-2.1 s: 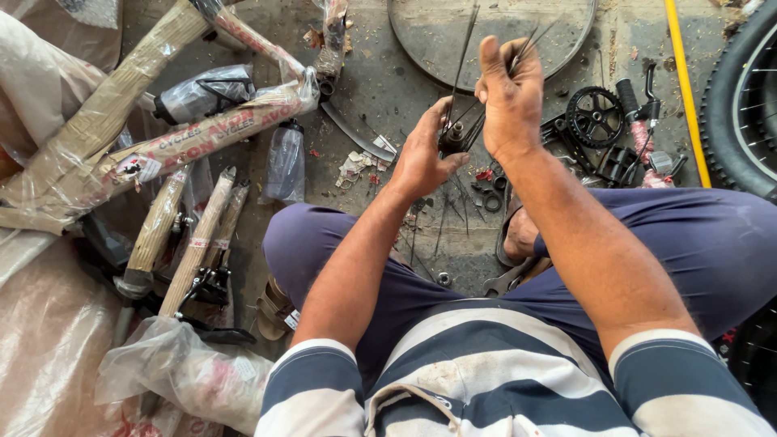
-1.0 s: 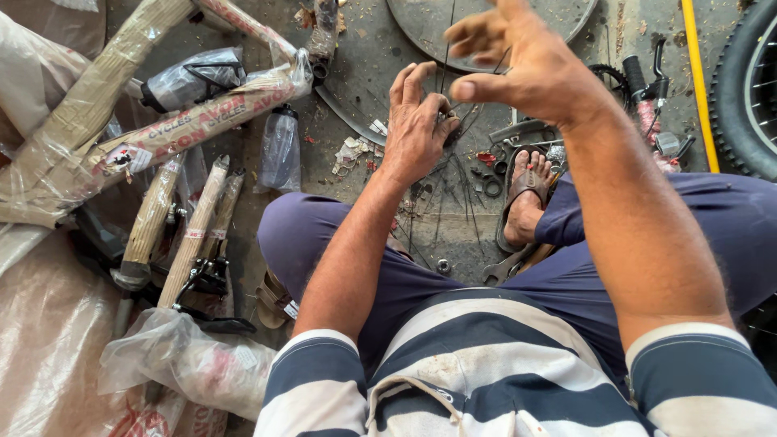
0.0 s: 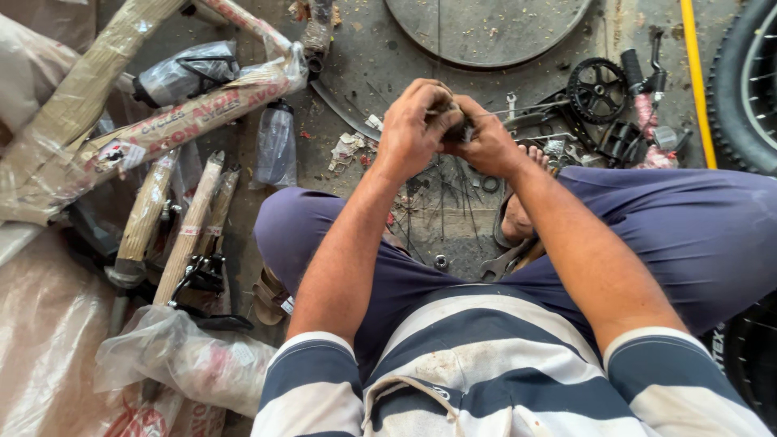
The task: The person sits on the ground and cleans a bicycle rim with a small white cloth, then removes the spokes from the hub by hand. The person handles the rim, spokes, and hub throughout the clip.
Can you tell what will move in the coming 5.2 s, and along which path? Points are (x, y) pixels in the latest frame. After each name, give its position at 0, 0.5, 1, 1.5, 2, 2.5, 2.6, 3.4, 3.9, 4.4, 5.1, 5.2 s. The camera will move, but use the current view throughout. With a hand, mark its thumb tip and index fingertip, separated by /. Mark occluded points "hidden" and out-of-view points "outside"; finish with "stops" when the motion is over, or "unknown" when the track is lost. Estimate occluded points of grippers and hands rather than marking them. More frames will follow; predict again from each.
black metal wheel hub: (452, 121) (443, 135) (456, 116) (419, 92) (399, 85) (398, 122) (390, 118) (398, 114) (401, 116) (399, 127) (428, 135) (436, 155)
left hand: (456, 110)/(446, 97) (454, 91)/(402, 40) (463, 119)/(450, 100) (431, 94)/(425, 82) (409, 87)/(402, 68) (357, 104)/(359, 94) (348, 101)/(351, 93) (366, 99)/(372, 82) (365, 99)/(373, 88) (364, 108)/(369, 95) (389, 141)/(392, 102) (392, 169)/(398, 137)
right hand: (439, 151)/(439, 106) (426, 157)/(439, 124) (446, 117)/(456, 107) (448, 143)/(448, 109) outside (449, 127)/(437, 125) (429, 142)/(427, 126) (430, 144)/(428, 141) (441, 141)/(441, 141) (434, 150)/(431, 148) (473, 150)/(470, 142) (484, 166)/(482, 155)

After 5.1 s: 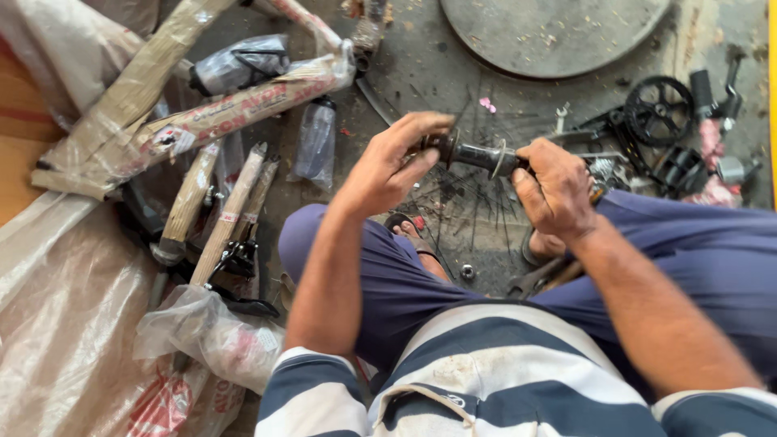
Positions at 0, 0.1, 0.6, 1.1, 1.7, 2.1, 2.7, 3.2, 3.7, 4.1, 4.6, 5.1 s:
black metal wheel hub: (474, 155) (480, 176) (475, 266) (487, 256) (471, 171) (402, 191) (408, 198) (419, 190) (466, 156) (508, 166) (503, 193) (503, 196)
dirty brown rag: hidden hidden hidden hidden (768, 361) (768, 361) (743, 357) outside outside (665, 157) (497, 194) (482, 191)
left hand: (434, 158)/(441, 120) (433, 186)/(443, 154) (433, 268)/(444, 251) (436, 247)/(452, 227) (471, 189)/(481, 170) (411, 190)/(419, 197) (418, 195)/(422, 202) (432, 188)/(431, 189) (487, 152)/(481, 153) (511, 195)/(496, 181) (498, 208)/(495, 192) (498, 200)/(504, 168)
right hand: (518, 173)/(516, 165) (528, 192)/(528, 181) (525, 295)/(539, 283) (532, 293)/(549, 279) outside (712, 332)/(736, 340) (658, 353)/(663, 351) outside outside (672, 154)/(674, 141) (520, 180)/(511, 165) (521, 199)/(512, 190)

